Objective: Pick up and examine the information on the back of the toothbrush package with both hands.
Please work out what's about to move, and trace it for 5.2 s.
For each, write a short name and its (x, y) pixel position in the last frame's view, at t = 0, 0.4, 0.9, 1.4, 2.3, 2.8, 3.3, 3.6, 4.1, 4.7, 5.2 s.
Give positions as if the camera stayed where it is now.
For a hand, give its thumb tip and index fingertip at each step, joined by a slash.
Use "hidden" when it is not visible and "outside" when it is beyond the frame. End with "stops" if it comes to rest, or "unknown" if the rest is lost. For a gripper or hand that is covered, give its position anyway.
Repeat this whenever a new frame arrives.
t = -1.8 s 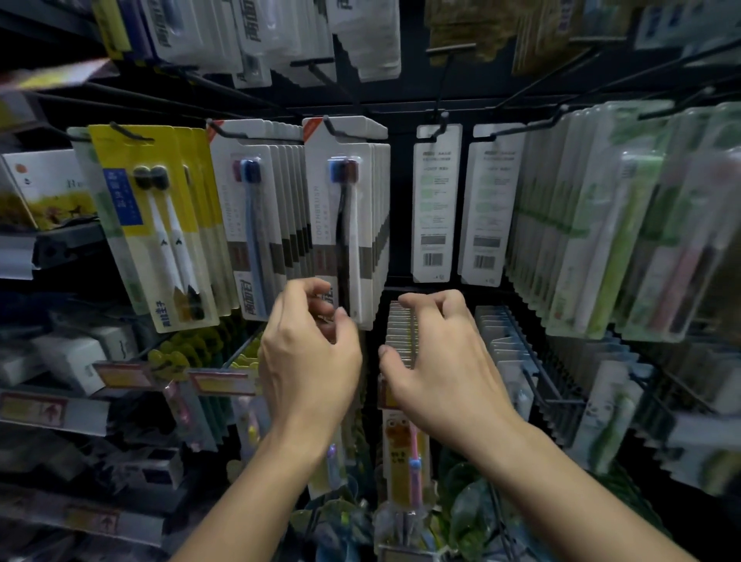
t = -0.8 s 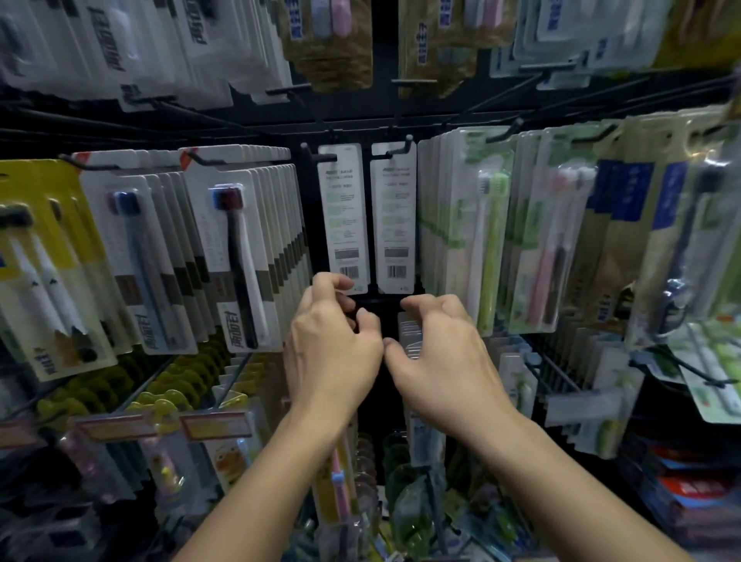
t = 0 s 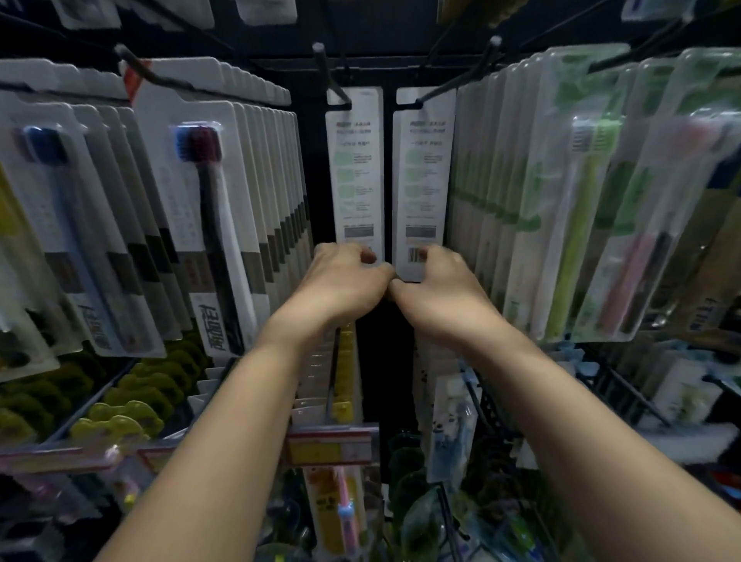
green and blue toothbrush twin pack: (357, 176) (357, 176) (357, 176) (358, 175) (357, 179) (359, 186) (357, 210) (346, 225) (340, 256) (342, 249) (428, 270)
pink and grey toothbrush twin pack: (423, 183) (423, 183) (419, 177) (418, 177) (410, 187) (412, 197) (429, 213) (441, 225) (467, 245) (522, 246) (583, 254)
left hand: (390, 258)/(373, 245) (384, 252)/(374, 251) (373, 253)/(351, 237) (366, 249)/(372, 242) (357, 258)/(352, 253) (342, 256)/(340, 250) (339, 271)/(335, 270) (325, 295)/(322, 293) (320, 341)/(314, 347) (328, 341)/(306, 314) (402, 365)/(413, 352)
right hand: (388, 274)/(419, 241) (381, 263)/(412, 243) (380, 261)/(402, 247) (378, 260)/(399, 236) (393, 274)/(416, 246) (405, 290)/(385, 264) (413, 290)/(432, 274) (433, 310)/(453, 288) (490, 332)/(479, 319) (546, 338)/(544, 334) (616, 347)/(597, 354)

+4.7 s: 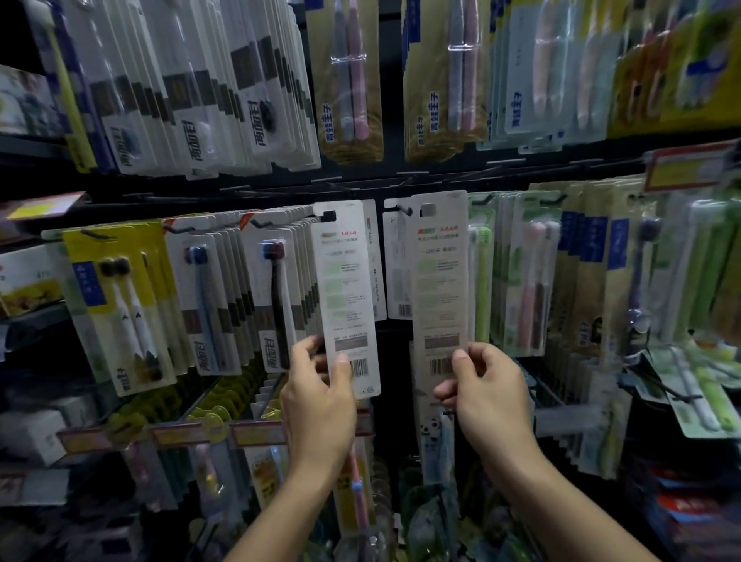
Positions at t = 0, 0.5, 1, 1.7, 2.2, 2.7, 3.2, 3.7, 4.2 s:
green and blue toothbrush twin pack: (346, 300) (385, 308) (477, 294) (504, 290) (501, 287) (502, 290) (489, 281) stops
pink and grey toothbrush twin pack: (440, 295) (474, 298) (547, 288) (566, 285) (560, 284) (556, 288) (551, 285) (548, 286) (555, 282)
left hand: (341, 349)/(330, 334) (380, 360)/(385, 352) (459, 348)/(465, 332) (489, 343)/(496, 329) (486, 338)/(495, 330) (487, 341)/(499, 331) (476, 330)/(484, 327) (467, 348)/(462, 341) (429, 358)/(430, 348)
right hand: (461, 345)/(457, 342) (500, 349)/(489, 352) (566, 341)/(554, 344) (585, 335)/(572, 338) (578, 332)/(568, 333) (573, 336)/(566, 339) (565, 329)/(555, 333) (557, 339)/(548, 340) (556, 364)/(574, 344)

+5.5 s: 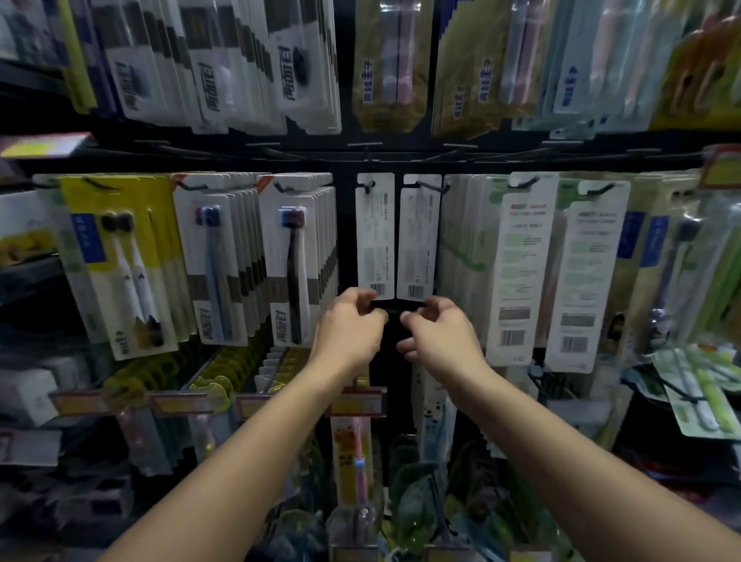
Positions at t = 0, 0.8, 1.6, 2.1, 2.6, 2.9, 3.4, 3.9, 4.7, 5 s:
blue toothbrush pack with white card: (375, 236) (375, 231) (376, 236) (376, 240) (372, 246) (370, 253) (371, 263) (367, 272) (355, 275) (303, 281)
black and white toothbrush pack with white card: (418, 238) (419, 232) (415, 236) (412, 242) (418, 248) (420, 256) (427, 263) (441, 272) (426, 270) (376, 274)
left hand: (380, 306)/(375, 285) (380, 274)/(359, 264) (382, 267)/(365, 265) (372, 268)/(366, 267) (362, 273)/(363, 275) (358, 282)/(359, 283) (356, 291)/(355, 294) (349, 302)/(351, 309) (338, 313)/(340, 321) (288, 321)/(291, 328)
right hand: (402, 309)/(423, 291) (399, 275)/(433, 274) (405, 276)/(427, 277) (412, 279)/(414, 280) (424, 290)/(417, 291) (424, 295)/(422, 300) (432, 304)/(431, 310) (448, 316)/(446, 325) (436, 318)/(440, 317) (393, 323)/(393, 329)

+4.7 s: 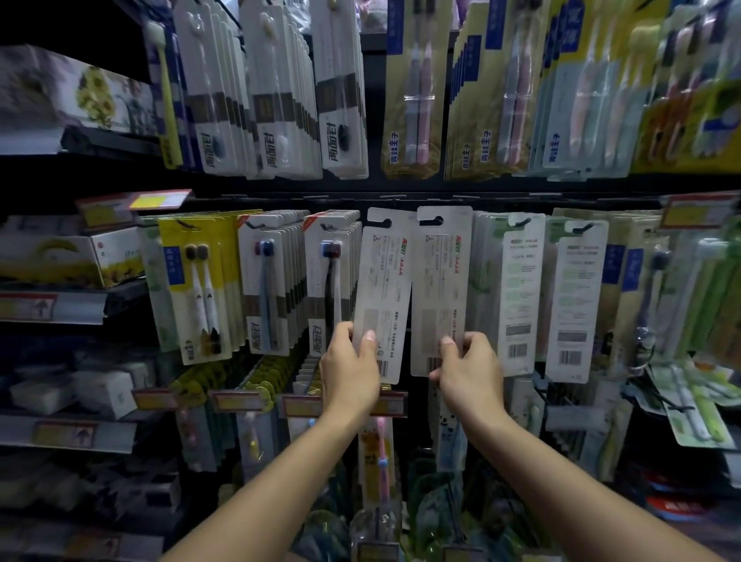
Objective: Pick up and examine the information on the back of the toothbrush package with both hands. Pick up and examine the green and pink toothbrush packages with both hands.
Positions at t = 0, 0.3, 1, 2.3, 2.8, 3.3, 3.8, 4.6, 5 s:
blue toothbrush pack with white card: (383, 295) (343, 299) (266, 289) (263, 296) stops
black and white toothbrush pack with white card: (440, 292) (400, 295) (328, 292) stops
left hand: (369, 326)/(370, 333) (328, 332)/(330, 338) (251, 321)/(256, 326) (255, 322)/(245, 320) (260, 330)/(241, 330) (261, 349)/(228, 322) (320, 336)/(305, 307) (487, 339)/(477, 320) (524, 320)/(493, 309)
right hand: (449, 332)/(452, 332) (413, 336)/(413, 341) (344, 333)/(346, 335) (345, 333)/(345, 340) (349, 342)/(353, 339) (371, 343)/(379, 335) (416, 342)/(419, 338) (542, 338)/(549, 336) (576, 331)/(596, 320)

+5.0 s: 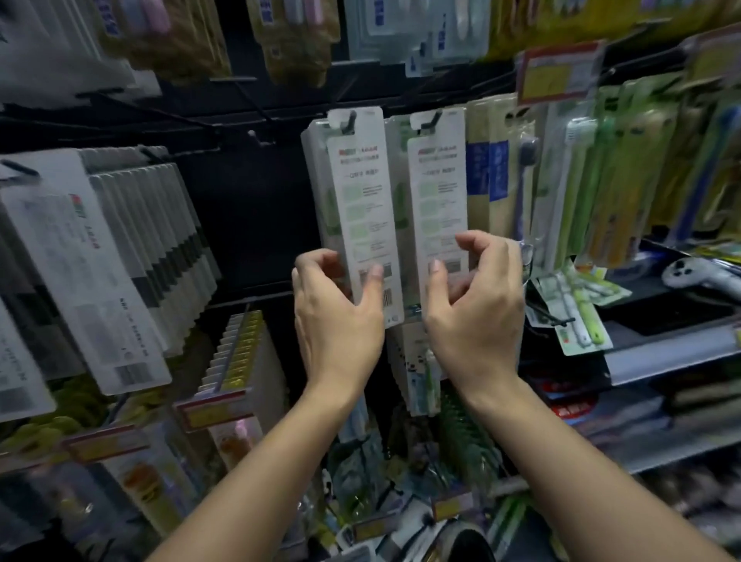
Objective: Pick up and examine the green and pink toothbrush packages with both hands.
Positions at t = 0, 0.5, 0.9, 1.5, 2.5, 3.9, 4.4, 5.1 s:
green and blue toothbrush twin pack: (365, 217) (365, 213) (367, 216) (367, 210) (357, 230) (341, 226) (349, 231) (359, 219)
pink and grey toothbrush twin pack: (439, 211) (438, 212) (441, 213) (443, 205) (419, 244) (432, 228) (428, 225) (423, 221)
left hand: (378, 260)/(340, 253) (388, 282)/(359, 270) (391, 287)/(380, 275) (392, 289)/(382, 272) (383, 306)/(340, 277) (362, 281)/(323, 251) (381, 295)/(347, 249) (383, 321)/(358, 255)
right hand: (442, 261)/(464, 243) (410, 292)/(478, 248) (418, 290)/(481, 250) (416, 286)/(477, 243) (419, 303)/(422, 298) (444, 281)/(431, 284) (443, 283)/(451, 279) (420, 296)/(454, 274)

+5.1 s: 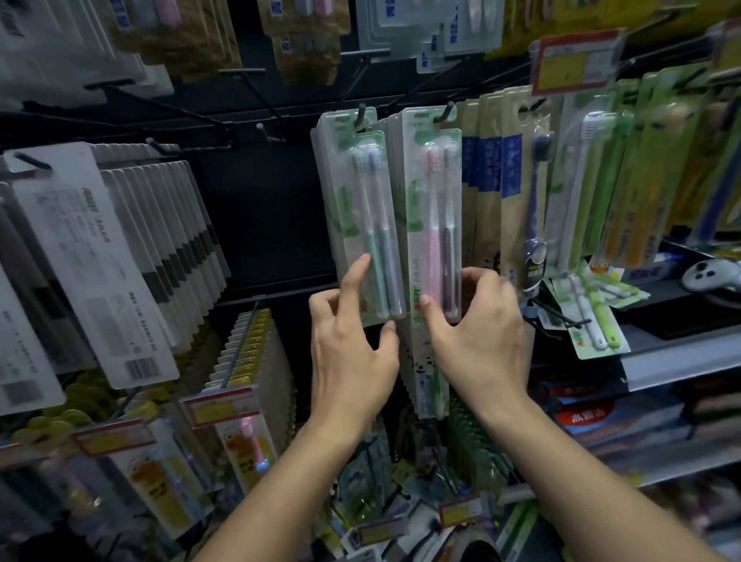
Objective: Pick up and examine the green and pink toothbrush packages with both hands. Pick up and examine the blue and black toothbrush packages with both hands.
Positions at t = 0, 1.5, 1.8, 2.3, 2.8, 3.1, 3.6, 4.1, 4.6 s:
pink and grey toothbrush twin pack: (433, 217) (401, 225) stops
blue toothbrush pack with white card: (20, 336) (20, 336) (20, 336) (20, 336) outside outside outside outside outside
black and white toothbrush pack with white card: (95, 269) (95, 269) (95, 269) (95, 269) (96, 264) (92, 262) (66, 251) outside (99, 247)
left hand: (391, 319)/(366, 252) (226, 329)/(225, 311) (153, 341)/(148, 324) (35, 362)/(10, 355) (63, 357)/outside (56, 354)/outside (54, 354)/outside (4, 357)/outside outside
right hand: (429, 294)/(464, 272) (307, 343)/(317, 321) (225, 364)/(225, 345) (145, 351)/(162, 312) (138, 333)/(157, 296) (133, 330)/(148, 296) (115, 335)/(121, 298) (21, 373)/(87, 297) (68, 350)/(78, 302)

